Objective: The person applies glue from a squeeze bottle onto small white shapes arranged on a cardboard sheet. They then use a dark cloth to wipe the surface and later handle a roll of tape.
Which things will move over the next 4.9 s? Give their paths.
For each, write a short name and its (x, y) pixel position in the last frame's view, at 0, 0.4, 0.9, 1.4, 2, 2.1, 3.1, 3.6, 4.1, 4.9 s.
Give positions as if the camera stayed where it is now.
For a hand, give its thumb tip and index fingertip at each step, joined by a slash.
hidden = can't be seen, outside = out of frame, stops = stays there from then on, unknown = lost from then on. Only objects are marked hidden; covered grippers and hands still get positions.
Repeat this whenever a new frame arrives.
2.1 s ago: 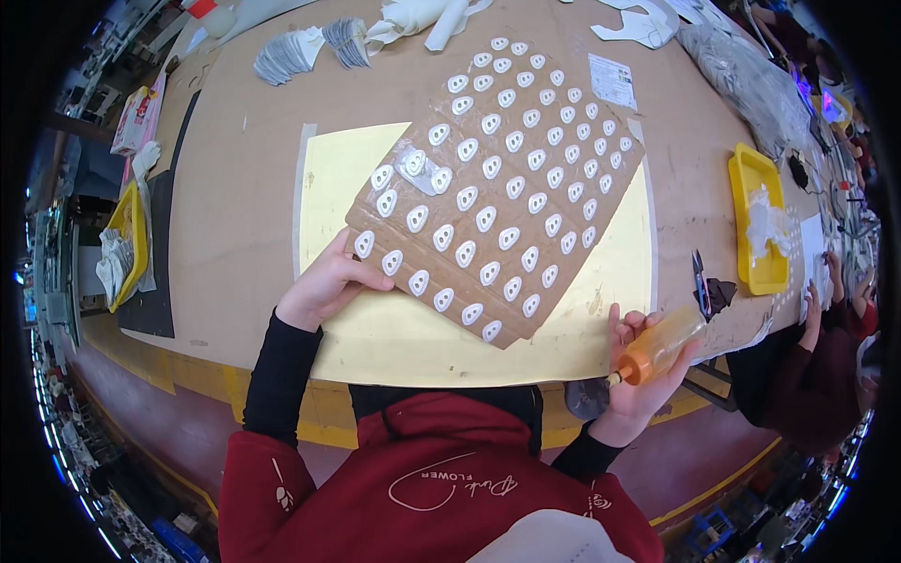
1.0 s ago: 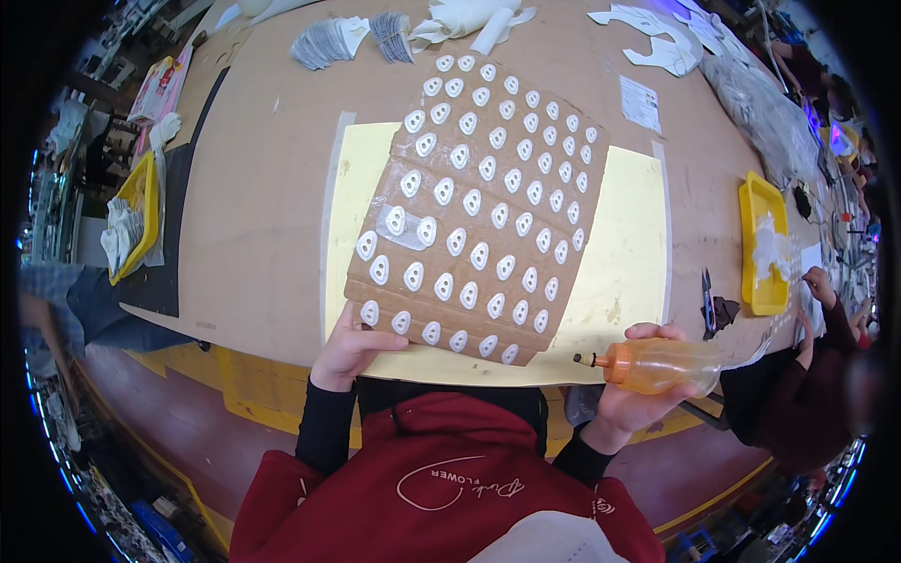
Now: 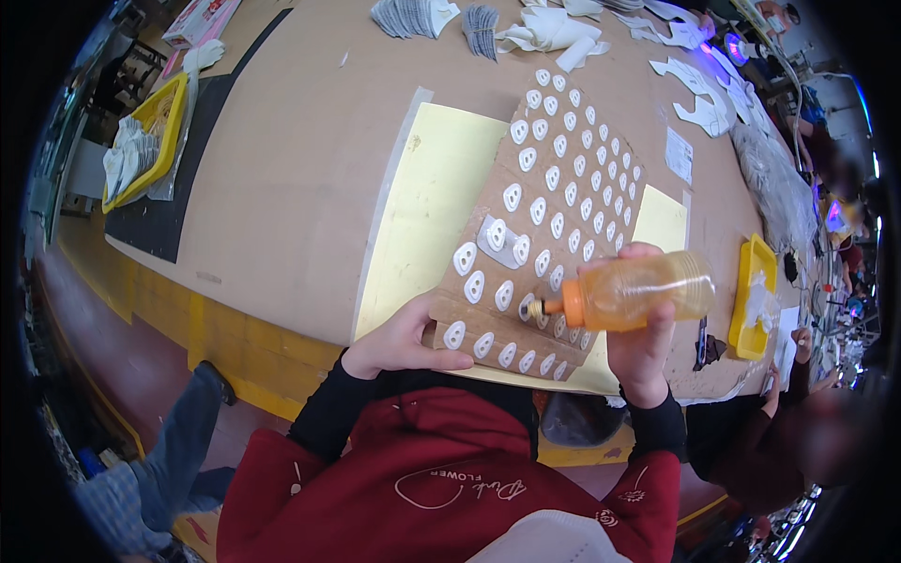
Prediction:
orange glue squeeze bottle: (631, 293) (595, 269) (587, 287) (578, 321) (566, 352) (563, 358) (587, 299) (573, 283) (590, 254) (594, 247)
right hand: (669, 314)/(623, 251) (615, 287)/(595, 227) (592, 318)/(583, 239) (561, 382)/(577, 277) (522, 398)/(555, 308) (522, 408)/(554, 314) (545, 344)/(575, 253) (559, 303)/(563, 243) (599, 268)/(591, 216) (618, 260)/(600, 206)

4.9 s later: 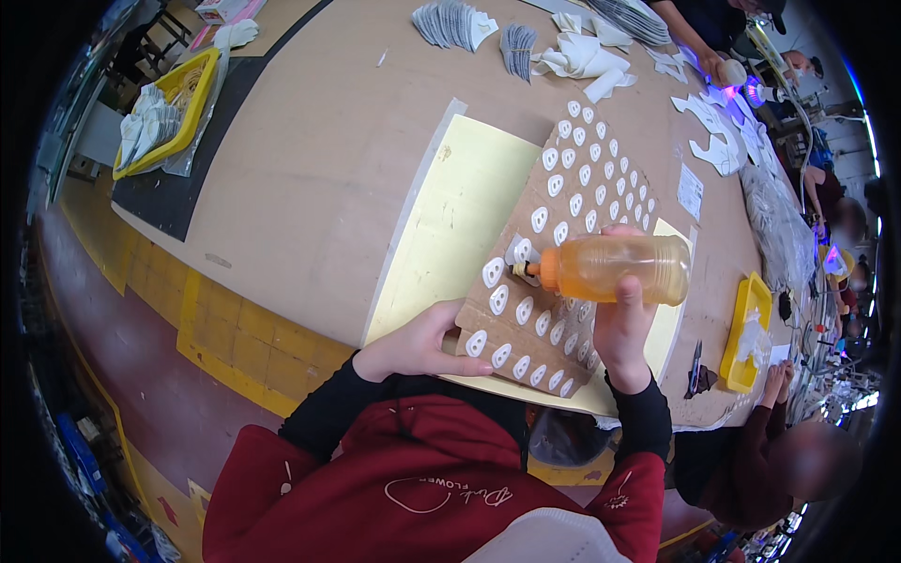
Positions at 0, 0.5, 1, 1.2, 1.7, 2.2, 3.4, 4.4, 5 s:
orange glue squeeze bottle: (610, 269) (599, 280) (588, 302) (578, 299) (594, 282) (587, 274) (581, 289) (626, 271) (671, 333)
left hand: (485, 374)/(500, 315) (488, 371)/(503, 312) (489, 370)/(504, 314) (491, 368)/(503, 315) (491, 371)/(506, 313) (490, 371)/(503, 313) (489, 369)/(504, 313) (485, 364)/(493, 303) (436, 320)/(445, 282)
right hand: (632, 283)/(617, 231) (587, 306)/(600, 235) (555, 344)/(579, 254) (534, 340)/(568, 249) (555, 320)/(594, 234) (551, 311)/(582, 225) (537, 331)/(573, 239) (663, 274)/(626, 232) (703, 331)/(674, 309)

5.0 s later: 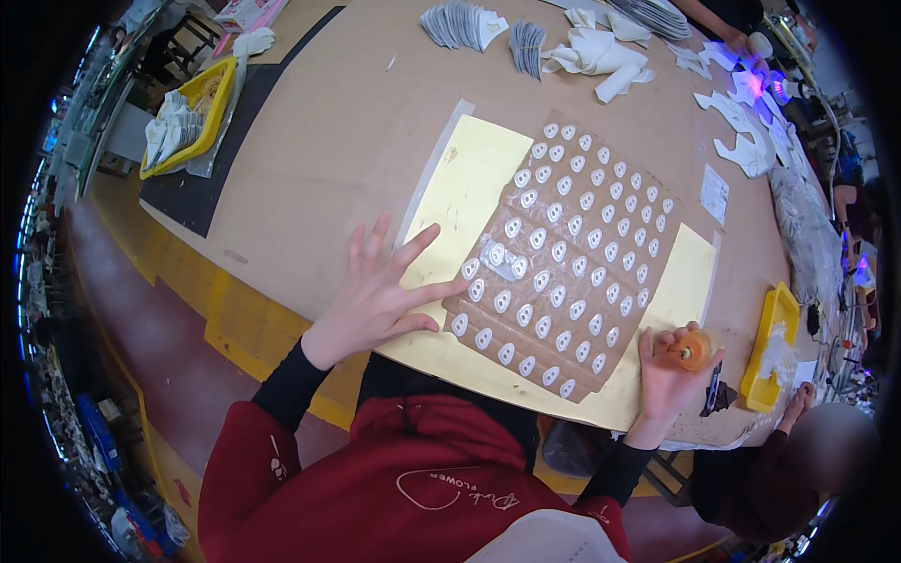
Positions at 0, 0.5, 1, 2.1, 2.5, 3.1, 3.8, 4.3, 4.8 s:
orange glue squeeze bottle: (688, 350) (688, 347) (703, 354) (717, 351) stops
small dark cloth: (722, 396) (722, 396) (722, 396) (722, 396) (718, 401) (596, 373) (406, 265) (443, 273) (446, 264)
left hand: (441, 325)/(453, 287) (442, 310)/(462, 276) (408, 264)/(427, 216) (404, 229)/(401, 175) (424, 249)/(428, 198) (553, 395)/(578, 371) (416, 272)/(419, 262) (447, 273)/(462, 257) (460, 267)/(462, 247)
right hand: (724, 349)/(694, 324) (719, 347)/(691, 325) (716, 352)/(693, 327) (705, 442)/(701, 432) (725, 412)/(733, 409) (553, 415)/(564, 402) (638, 340)/(647, 327) stops

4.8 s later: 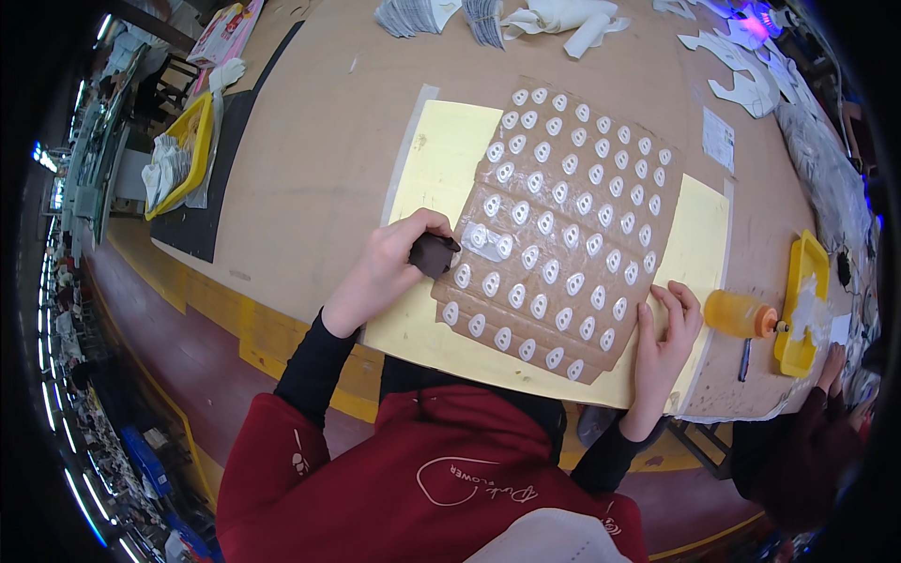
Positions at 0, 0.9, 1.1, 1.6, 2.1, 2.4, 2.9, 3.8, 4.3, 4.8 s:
small dark cloth: (434, 253) (414, 238) (415, 251) (431, 248) (430, 241) (429, 239) (427, 233) (422, 275) (397, 305) (400, 257)
left hand: (446, 255)/(443, 233) (427, 248)/(430, 227) (424, 261)/(428, 249) (440, 256)/(444, 242) (447, 248)/(442, 236) (446, 243)/(439, 231) (442, 242)/(439, 227) (421, 282)/(434, 271) (399, 316)/(395, 296) (420, 266)/(401, 253)
right hand: (646, 309)/(656, 293) (645, 309)/(656, 292) (645, 311)/(656, 294) (645, 310)/(656, 293) (645, 309)/(656, 293) (644, 308)/(656, 293) (645, 308)/(656, 293) (645, 308)/(656, 293) (659, 310)/(670, 294) (668, 313)/(673, 300)

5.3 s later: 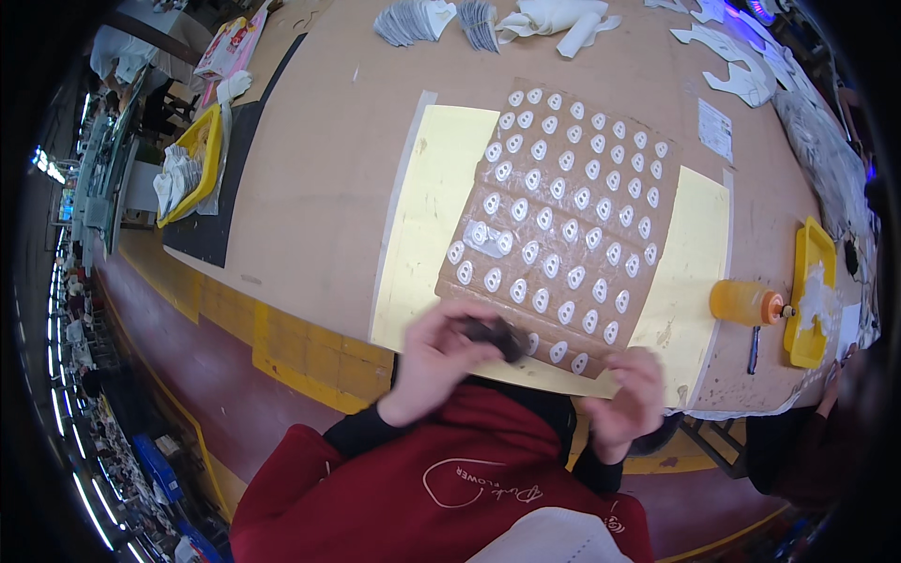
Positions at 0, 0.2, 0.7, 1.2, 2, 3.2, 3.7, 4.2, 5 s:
small dark cloth: (493, 336) (599, 387) (732, 368) stops
left hand: (491, 355)/(482, 318) (531, 374)/(527, 325) (430, 280)/(425, 251) (453, 309)/(455, 275) (457, 302)/(455, 272) (437, 292)/(448, 267) (439, 300)/(447, 274) (407, 284)/(432, 280) (362, 278)/(357, 273)
right hand: (584, 386)/(615, 369) (614, 401)/(643, 398) (756, 394)/(768, 386) (649, 338)/(659, 323) (623, 327)/(639, 305) unknown

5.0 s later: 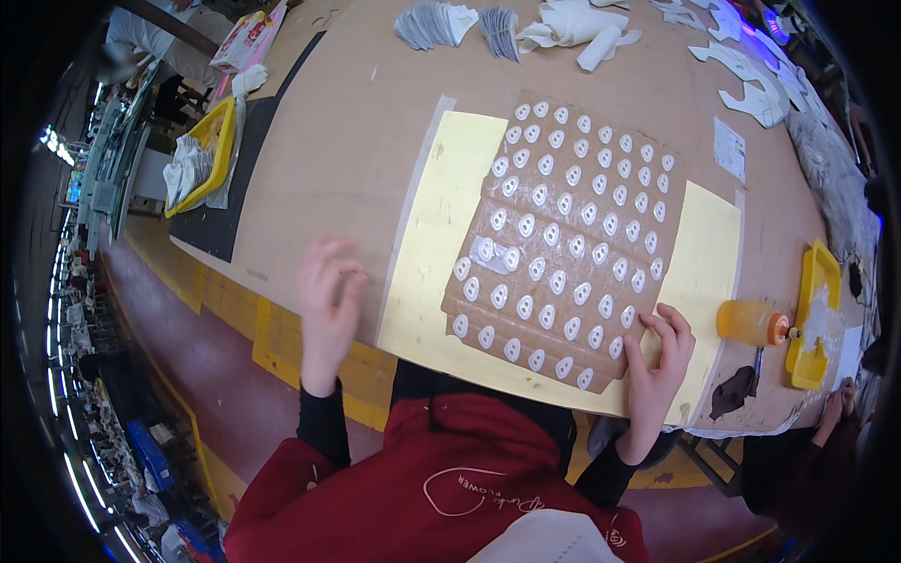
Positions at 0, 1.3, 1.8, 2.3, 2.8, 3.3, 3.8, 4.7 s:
left hand: (366, 282)/(362, 276) (437, 324)/(450, 268) (453, 313)/(469, 266) (420, 293)/(434, 247) (422, 318)/(414, 230) (426, 317)/(405, 229) (417, 315)/(399, 231) (405, 303)/(393, 260)

